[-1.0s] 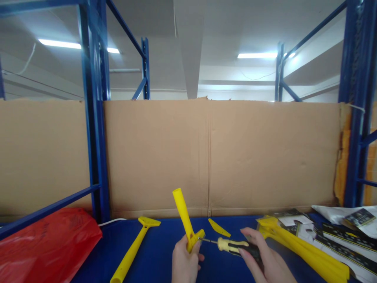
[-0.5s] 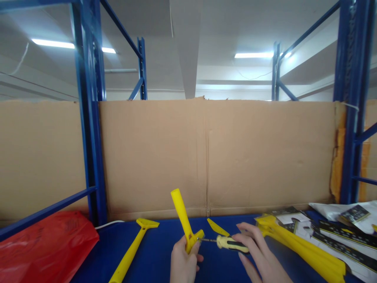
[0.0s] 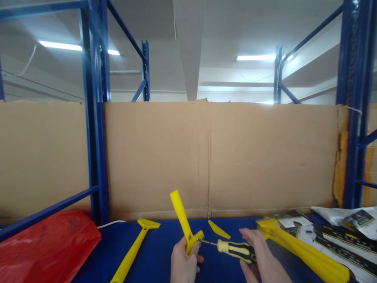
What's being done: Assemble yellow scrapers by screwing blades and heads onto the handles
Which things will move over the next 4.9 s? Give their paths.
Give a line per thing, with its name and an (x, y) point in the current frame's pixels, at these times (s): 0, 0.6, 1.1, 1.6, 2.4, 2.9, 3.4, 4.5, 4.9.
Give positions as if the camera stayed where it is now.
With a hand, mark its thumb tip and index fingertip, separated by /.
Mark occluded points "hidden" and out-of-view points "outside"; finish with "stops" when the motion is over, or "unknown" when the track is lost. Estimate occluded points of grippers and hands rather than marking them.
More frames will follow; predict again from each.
right hand: (249, 253)/(238, 230) (246, 255)/(236, 234) (243, 253)/(236, 237) (247, 251)/(240, 230) (248, 247)/(244, 225) (247, 247)/(242, 226) (246, 243)/(241, 228) (245, 250)/(241, 231) (246, 250)/(242, 226)

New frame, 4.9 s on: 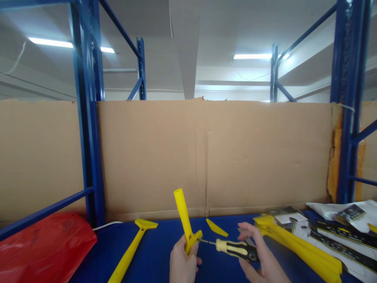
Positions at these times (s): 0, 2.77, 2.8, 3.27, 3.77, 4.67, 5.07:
yellow scraper: (186, 222) (182, 221) (182, 221) (183, 220) (178, 217) (215, 222) (225, 237)
yellow and black screwdriver: (230, 248) hidden hidden hidden hidden (227, 262) (227, 262)
left hand: (200, 240)/(196, 237) (192, 230)/(190, 228) (192, 231)/(190, 228) (195, 232)/(192, 231) (187, 231)/(187, 228) (204, 233)/(199, 242) (199, 223)/(201, 236)

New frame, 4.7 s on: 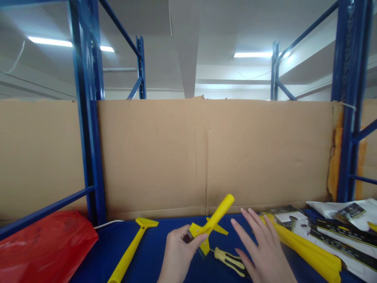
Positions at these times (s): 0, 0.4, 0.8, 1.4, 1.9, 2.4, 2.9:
yellow scraper: (214, 220) (225, 235) (282, 230) (294, 243) stops
yellow scraper: (131, 249) (131, 249) (130, 250) (159, 240) (180, 231) (193, 243) (209, 257)
metal scraper blade: (246, 236) (246, 236) (246, 236) (248, 239) (246, 236) (237, 224) (231, 231)
left hand: (204, 231)/(199, 240) (199, 222)/(201, 234) (151, 236)/(151, 230) (155, 244)/(163, 226) (185, 226)/(181, 226) (193, 217)/(197, 234) (215, 240)/(210, 252)
right hand: (244, 241)/(232, 221) (246, 240)/(233, 230) (296, 235)/(283, 227) (257, 241)/(248, 237) (256, 245)/(253, 249) (242, 232)/(238, 233) (236, 233)/(233, 241)

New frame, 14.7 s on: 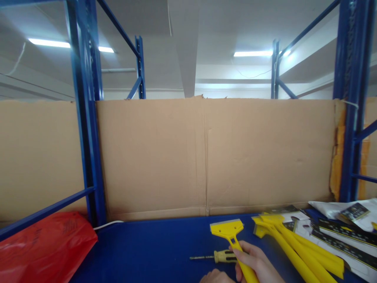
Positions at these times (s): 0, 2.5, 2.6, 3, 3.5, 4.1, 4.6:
yellow scraper: (240, 253) (240, 254) (246, 241) (197, 208) (200, 210) (223, 219) (225, 220)
right hand: (229, 246)/(234, 255) (237, 238)/(225, 254) (240, 236)/(225, 250) unknown

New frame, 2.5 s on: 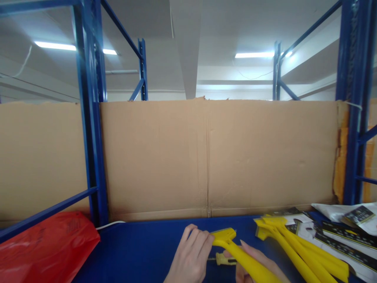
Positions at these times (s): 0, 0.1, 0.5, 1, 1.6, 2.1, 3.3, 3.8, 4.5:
yellow and black screwdriver: (225, 259) (225, 259) (225, 259) (225, 259) hidden hidden (235, 241) (234, 245) (234, 245)
yellow scraper: (242, 255) (248, 243) (199, 209) (202, 211) (225, 220) (226, 221) (182, 212) (196, 215) (198, 215)
left hand: (206, 243)/(216, 239) (206, 241)/(214, 239) (206, 231)/(203, 233) (216, 237)/(210, 235) (236, 259)/(230, 258) (234, 262)/(228, 260) (194, 235)/(190, 233) (209, 242)/(203, 240) (205, 242)/(203, 242)

